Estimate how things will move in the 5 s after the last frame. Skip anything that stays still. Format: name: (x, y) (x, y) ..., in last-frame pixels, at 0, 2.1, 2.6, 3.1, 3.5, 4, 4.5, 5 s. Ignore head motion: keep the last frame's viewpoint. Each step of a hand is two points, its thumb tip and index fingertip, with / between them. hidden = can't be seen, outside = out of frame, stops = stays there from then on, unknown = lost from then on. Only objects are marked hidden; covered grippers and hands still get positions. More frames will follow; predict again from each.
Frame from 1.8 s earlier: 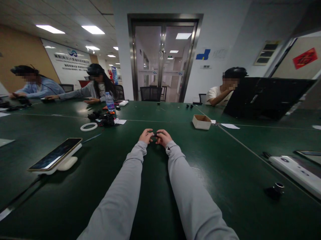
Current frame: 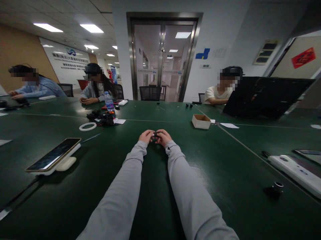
small black lens module with silver ring: (154, 136) hidden hidden hidden (55, 182) stops
small black lens module with silver ring: (276, 189) (205, 154) (167, 137) (162, 135) (162, 135) (159, 136) stops
right hand: (157, 134)/(158, 132) (202, 155)/(200, 153) (165, 139)/(164, 137) (160, 139)/(160, 133) (159, 138)/(159, 135) (157, 138)/(158, 133) (160, 135)/(160, 131) (159, 136)/(159, 131)

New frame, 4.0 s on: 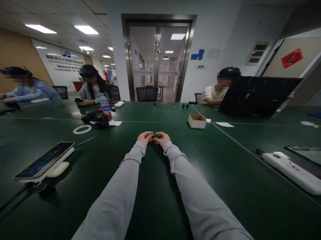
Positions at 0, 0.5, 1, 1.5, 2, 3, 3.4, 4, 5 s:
left hand: (153, 135)/(153, 133) (152, 134)/(152, 134) (151, 134)/(151, 135) (151, 133)/(151, 136) (149, 132)/(150, 137) (151, 133)/(151, 136) (152, 134)/(151, 136) (151, 132)/(149, 141) (152, 134)/(151, 132)

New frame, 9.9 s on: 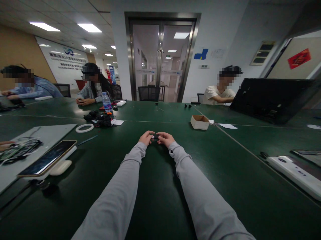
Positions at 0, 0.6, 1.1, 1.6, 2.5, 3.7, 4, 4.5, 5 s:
small black lens module with silver ring: (48, 187) (48, 187) (48, 187) (48, 187) (48, 187) (48, 187) (52, 186) (57, 184) (61, 183)
small black lens module with silver ring: (155, 137) (155, 137) (156, 137) (156, 137) (156, 137) (178, 149) (188, 154) (250, 179) (250, 179)
left hand: (152, 136)/(154, 133) (152, 135)/(154, 134) (152, 135)/(154, 135) (152, 136)/(154, 134) (151, 137)/(154, 134) (158, 138)/(154, 139) (119, 154)/(117, 147) unknown
right hand: (157, 138)/(157, 134) (157, 138)/(157, 134) (157, 138)/(157, 134) (157, 138)/(157, 134) (157, 138)/(157, 134) (152, 143)/(155, 138) (187, 155)/(190, 152) (255, 179)/(247, 171) (251, 177)/(248, 173)

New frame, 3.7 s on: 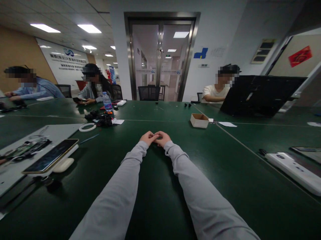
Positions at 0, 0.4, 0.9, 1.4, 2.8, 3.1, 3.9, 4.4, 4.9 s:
small black lens module with silver ring: (52, 183) (56, 182) (60, 181) (64, 180) (150, 135) (154, 132) (154, 135) stops
small black lens module with silver ring: (178, 146) (187, 151) (247, 174) (247, 174) (250, 173) stops
left hand: (157, 136)/(154, 138) (119, 151)/(118, 145) unknown
right hand: (152, 141)/(155, 136) (186, 152)/(189, 149) (252, 174)/(245, 167) (249, 172)/(246, 168) unknown

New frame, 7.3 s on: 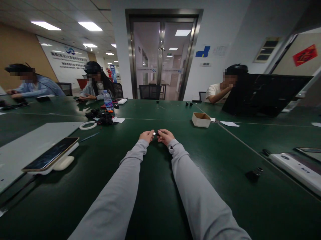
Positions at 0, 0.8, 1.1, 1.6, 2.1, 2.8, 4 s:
left hand: (154, 130)/(153, 137) (153, 131)/(152, 128) (154, 132)/(153, 128) (154, 132)/(154, 129) stops

